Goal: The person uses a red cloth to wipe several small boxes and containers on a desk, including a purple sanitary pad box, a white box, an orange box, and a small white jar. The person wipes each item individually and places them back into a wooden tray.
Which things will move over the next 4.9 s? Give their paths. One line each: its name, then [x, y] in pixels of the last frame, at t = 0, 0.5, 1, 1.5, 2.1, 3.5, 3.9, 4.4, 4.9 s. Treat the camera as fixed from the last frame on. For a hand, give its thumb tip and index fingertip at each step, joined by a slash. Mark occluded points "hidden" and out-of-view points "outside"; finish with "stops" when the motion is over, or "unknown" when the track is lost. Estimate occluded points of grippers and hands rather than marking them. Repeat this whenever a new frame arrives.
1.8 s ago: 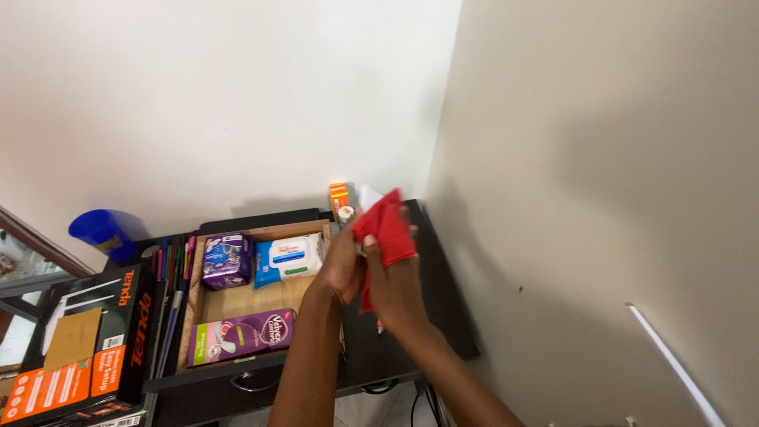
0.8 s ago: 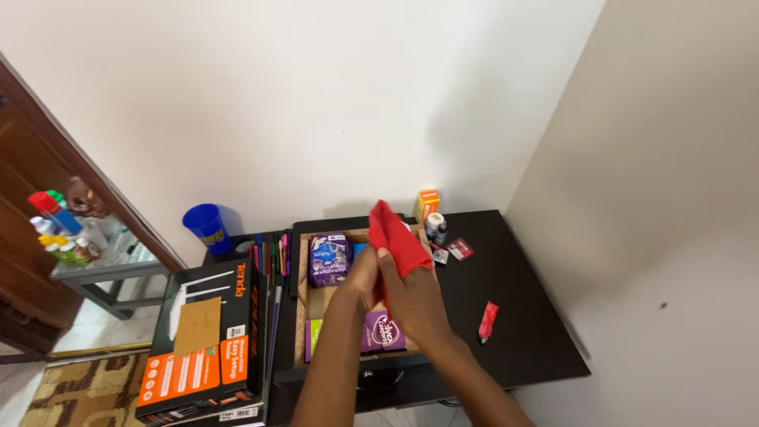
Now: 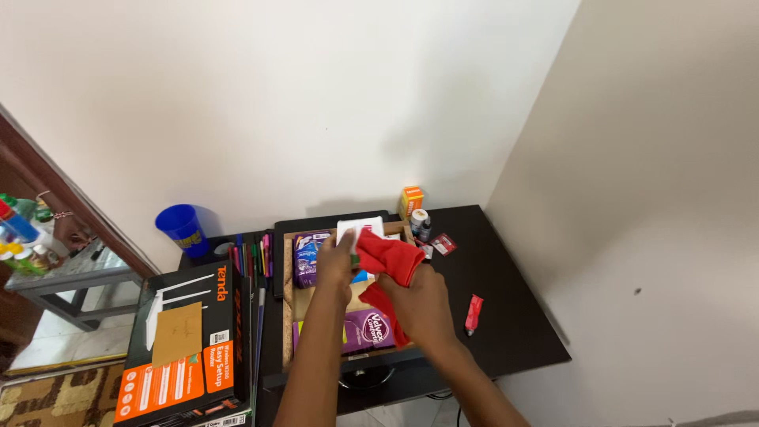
red cloth: [389, 260] [415, 230] [379, 261] [395, 246] [395, 250] [420, 257] [390, 261] [367, 279] [367, 286]
white and green IFAS box: [358, 237] [391, 263] [389, 237] hidden hidden [395, 245] [393, 246] [372, 242] [370, 246]
left hand: [352, 231]/[353, 234] [391, 238]/[403, 245] [364, 214]/[401, 228] [370, 221]/[395, 233] [385, 206]/[411, 241] [378, 211]/[411, 221] [355, 212]/[416, 223] [337, 210]/[390, 214] [338, 212]/[387, 215]
right hand: [380, 272]/[393, 277] [398, 237]/[403, 215] [367, 275]/[382, 253] [382, 266]/[391, 232] [391, 258]/[398, 249] [410, 263]/[422, 257] [385, 275]/[393, 257] [365, 294]/[376, 279] [362, 301]/[370, 276]

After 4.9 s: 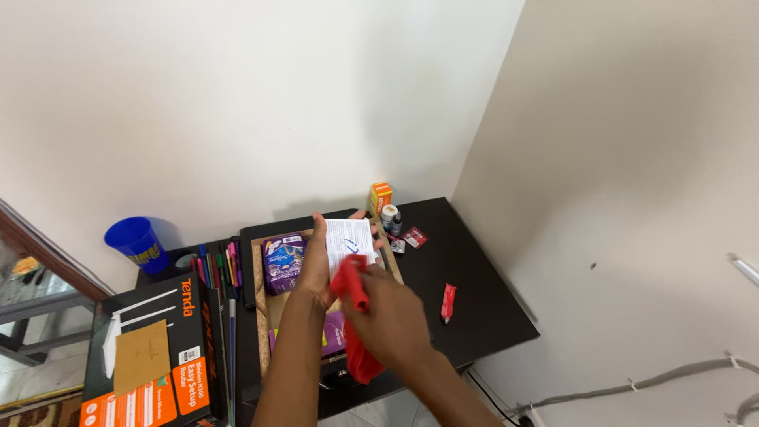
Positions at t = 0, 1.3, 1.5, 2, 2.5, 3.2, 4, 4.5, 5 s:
red cloth: [350, 285] [350, 275] [374, 259] [364, 284] [370, 271] [364, 261] [344, 286] [355, 256] [428, 282]
white and green IFAS box: [349, 244] [356, 241] [352, 246] [358, 250] [351, 251] [340, 250] [346, 246] [377, 240] [346, 285]
left hand: [314, 213]/[363, 212] [335, 211]/[375, 222] [336, 206]/[376, 216] [334, 212]/[379, 219] [327, 211]/[374, 216] [312, 217]/[356, 212] [314, 221]/[358, 219] [328, 228]/[366, 235] [314, 261]/[347, 273]
right hand: [347, 300]/[352, 274] [354, 291]/[360, 253] [375, 291]/[375, 242] [386, 310]/[361, 264] [381, 303]/[361, 255] [374, 295]/[358, 242] [372, 304]/[345, 268] [358, 281]/[352, 229] [418, 271]/[436, 279]

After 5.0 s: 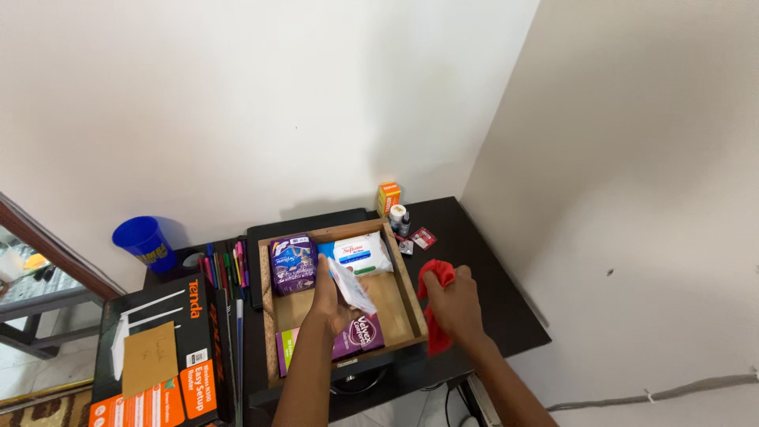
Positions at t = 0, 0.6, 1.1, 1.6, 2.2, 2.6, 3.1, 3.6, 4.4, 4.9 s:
red cloth: [434, 285] [413, 329] [404, 317] [402, 312] [383, 313] [359, 316] [353, 319] [352, 320] [351, 314] [384, 256]
white and green IFAS box: [350, 286] [367, 284] [371, 276] [357, 284] [331, 297] [315, 297] [311, 294] [307, 294] [299, 292] [298, 294]
left hand: [318, 261]/[351, 273] [349, 268]/[346, 265] [355, 286]/[349, 279] [333, 300]/[333, 297] [305, 317]/[301, 322] [289, 309]/[284, 315] [289, 312]/[290, 308] [313, 315]/[307, 315] [329, 306]/[321, 312] [350, 245]/[348, 251]
right hand: [424, 274]/[442, 281] [390, 291]/[391, 288] [388, 286]/[392, 283] [374, 289]/[379, 294] [354, 293]/[359, 300] [332, 297]/[335, 302] [325, 301]/[331, 304] [326, 299]/[325, 301] [332, 290]/[332, 300] [381, 245]/[384, 242]

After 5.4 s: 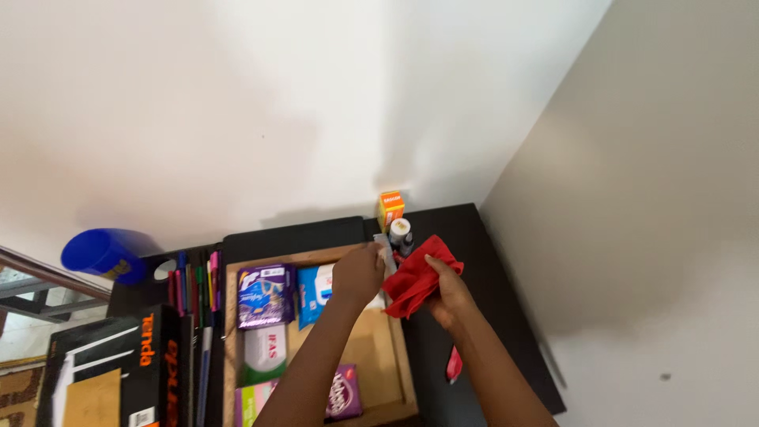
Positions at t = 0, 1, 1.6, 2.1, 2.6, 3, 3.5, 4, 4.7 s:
red cloth: [416, 279] [408, 222] [411, 208] [403, 154] [312, 294] [306, 405] [352, 359] outside outside
orange and yellow box: [390, 209] [388, 214] [381, 202] [351, 231] [346, 232] [359, 268] [358, 357] [377, 323] [350, 330]
left hand: [381, 256]/[379, 248] [395, 227]/[393, 214] [380, 215]/[363, 197] [335, 204]/[361, 212] [324, 254]/[354, 244] [326, 261]/[367, 259] [346, 313]/[375, 290] [364, 308]/[395, 310] [343, 315]/[369, 308]
right hand: [430, 256]/[423, 257] [404, 197]/[401, 207] [413, 182]/[408, 189] [402, 156]/[393, 157] [292, 335]/[325, 263] outside/[314, 362] [325, 388]/[378, 328] outside outside

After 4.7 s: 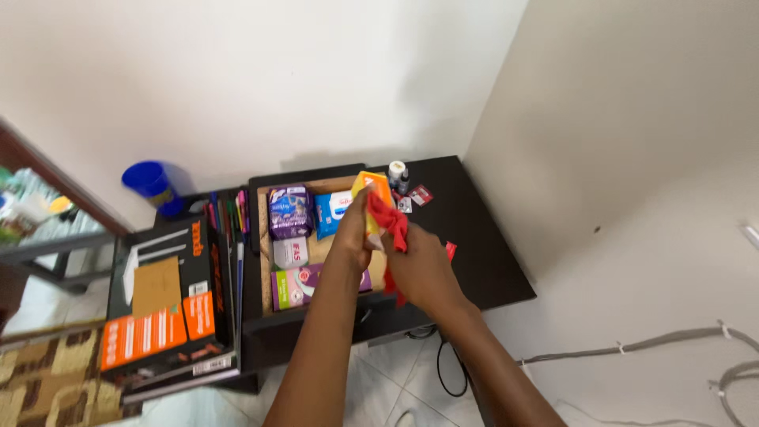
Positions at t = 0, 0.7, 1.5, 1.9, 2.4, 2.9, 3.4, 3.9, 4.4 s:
red cloth: [389, 223] [311, 195] [306, 235] [285, 248] [282, 276] [281, 273] [350, 239] [290, 278] [268, 287]
orange and yellow box: [372, 199] [318, 248] [312, 261] [312, 247] [320, 240] [335, 241] [325, 299] [333, 243] [335, 248]
left hand: [369, 183]/[384, 190] [314, 207]/[346, 213] [297, 233]/[328, 236] [294, 226]/[330, 239] [300, 232]/[330, 249] [317, 247]/[343, 257] [328, 263]/[350, 279] [306, 245]/[341, 260] [302, 239]/[329, 261]
right hand: [385, 234]/[393, 243] [295, 208]/[336, 169] [282, 249]/[314, 245] [263, 257]/[299, 259] [271, 288]/[300, 302] [263, 297]/[305, 263] [347, 247]/[364, 241] [251, 291]/[284, 258] [248, 305]/[281, 264]

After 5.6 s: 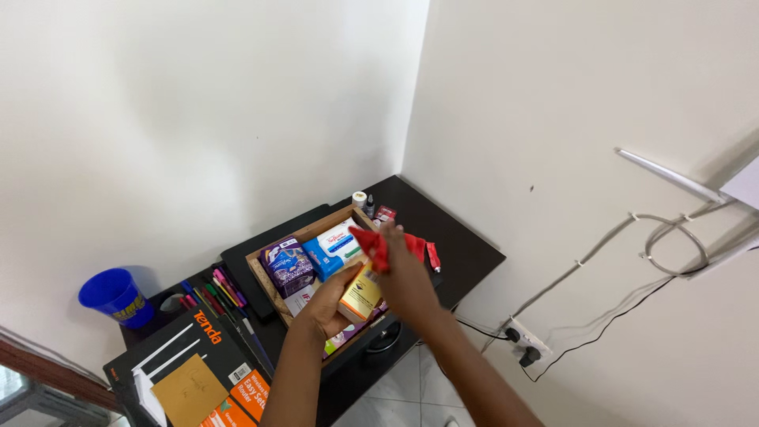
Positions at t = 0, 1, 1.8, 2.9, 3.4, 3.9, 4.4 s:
red cloth: [382, 247] [321, 280] [356, 258] [367, 273] [381, 280] stops
orange and yellow box: [362, 293] [347, 239] [342, 290] [360, 246] [363, 252] [376, 251] [373, 251]
left hand: [356, 263]/[371, 265] [331, 237]/[357, 250] [335, 245]/[358, 258] [379, 277]/[365, 238] [380, 275]/[366, 241] [386, 269]/[376, 241] [386, 266]/[372, 234]
right hand: [375, 262]/[388, 221] [347, 305]/[346, 250] [374, 287]/[350, 247] [366, 275]/[365, 250] [371, 279]/[373, 268] [382, 278]/[384, 266] [378, 288]/[374, 267]

